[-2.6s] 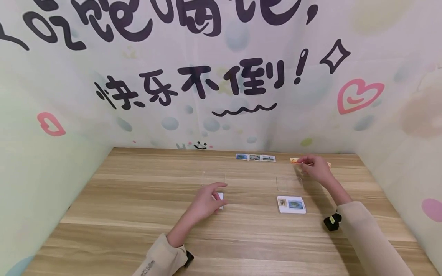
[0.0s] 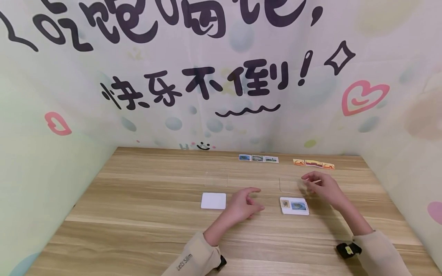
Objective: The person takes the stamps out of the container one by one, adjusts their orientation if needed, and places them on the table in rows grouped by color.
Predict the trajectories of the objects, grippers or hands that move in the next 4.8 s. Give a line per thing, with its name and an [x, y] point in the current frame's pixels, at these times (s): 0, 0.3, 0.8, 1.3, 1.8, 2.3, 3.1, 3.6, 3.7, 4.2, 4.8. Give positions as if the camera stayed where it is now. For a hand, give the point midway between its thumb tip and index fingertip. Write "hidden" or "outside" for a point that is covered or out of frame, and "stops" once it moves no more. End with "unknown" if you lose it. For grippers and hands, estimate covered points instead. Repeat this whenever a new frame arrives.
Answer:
left hand: [262, 199] [264, 199] [268, 199] [273, 202] [277, 203] [279, 204] stops
right hand: [302, 181] [301, 182] [302, 185] [304, 188] [304, 191] [305, 196] [305, 201] [304, 202] stops

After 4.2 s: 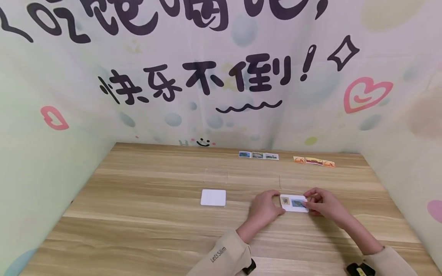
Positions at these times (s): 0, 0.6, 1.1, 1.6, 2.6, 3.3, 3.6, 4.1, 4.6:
blue-green landscape stamp: [299, 203] [300, 203] [301, 203] [302, 202] [303, 199] [304, 197] [304, 196] [301, 194] [298, 190]
left hand: [281, 203] [282, 202] [282, 202] [283, 201] [281, 204] [284, 215] [287, 222] [289, 229] [291, 229]
right hand: [303, 200] [305, 202] [307, 201] [307, 199] [310, 197] [310, 196] [310, 195] [307, 193] [303, 188]

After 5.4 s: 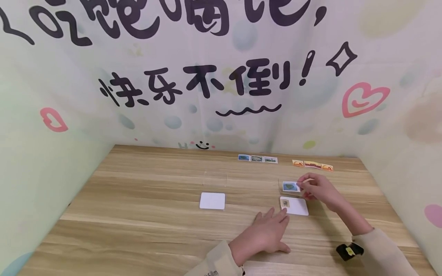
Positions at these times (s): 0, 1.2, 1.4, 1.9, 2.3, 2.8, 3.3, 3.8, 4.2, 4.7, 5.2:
blue-green landscape stamp: [291, 186] [286, 178] [285, 176] [285, 173] [284, 171] [282, 170] [279, 168] [275, 165] [273, 164] [270, 164] [267, 162]
right hand: [296, 184] [291, 176] [290, 175] [290, 171] [290, 170] [288, 169] [285, 166] [281, 163] [278, 162] [275, 161] [272, 159]

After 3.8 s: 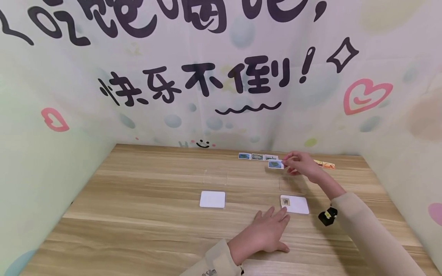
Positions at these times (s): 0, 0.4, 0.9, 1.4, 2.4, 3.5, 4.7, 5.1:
blue-green landscape stamp: [276, 164] [274, 163] [271, 163] [267, 161] [256, 157] [245, 155] [237, 153] [233, 152]
right hand: [282, 162] [279, 160] [276, 160] [273, 157] [262, 155] [250, 153] [242, 151] [239, 151]

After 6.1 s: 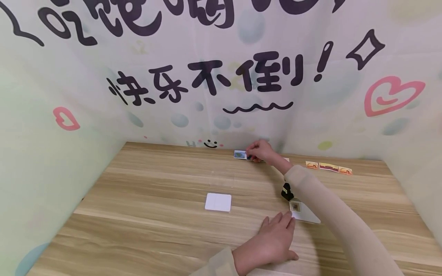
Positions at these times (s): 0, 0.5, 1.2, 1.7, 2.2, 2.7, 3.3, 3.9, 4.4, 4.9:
right hand: [245, 153] [246, 153] [246, 153] [247, 152] [250, 153] [252, 153] [256, 154] [259, 154] [262, 155] [264, 157]

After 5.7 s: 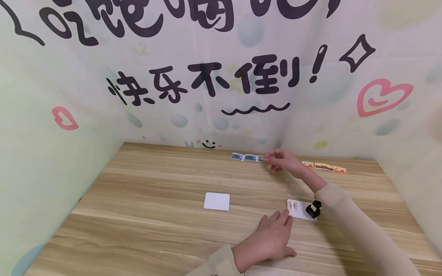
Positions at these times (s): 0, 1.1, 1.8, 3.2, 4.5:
right hand: [265, 160] [269, 163] [273, 164] [282, 172] [291, 183]

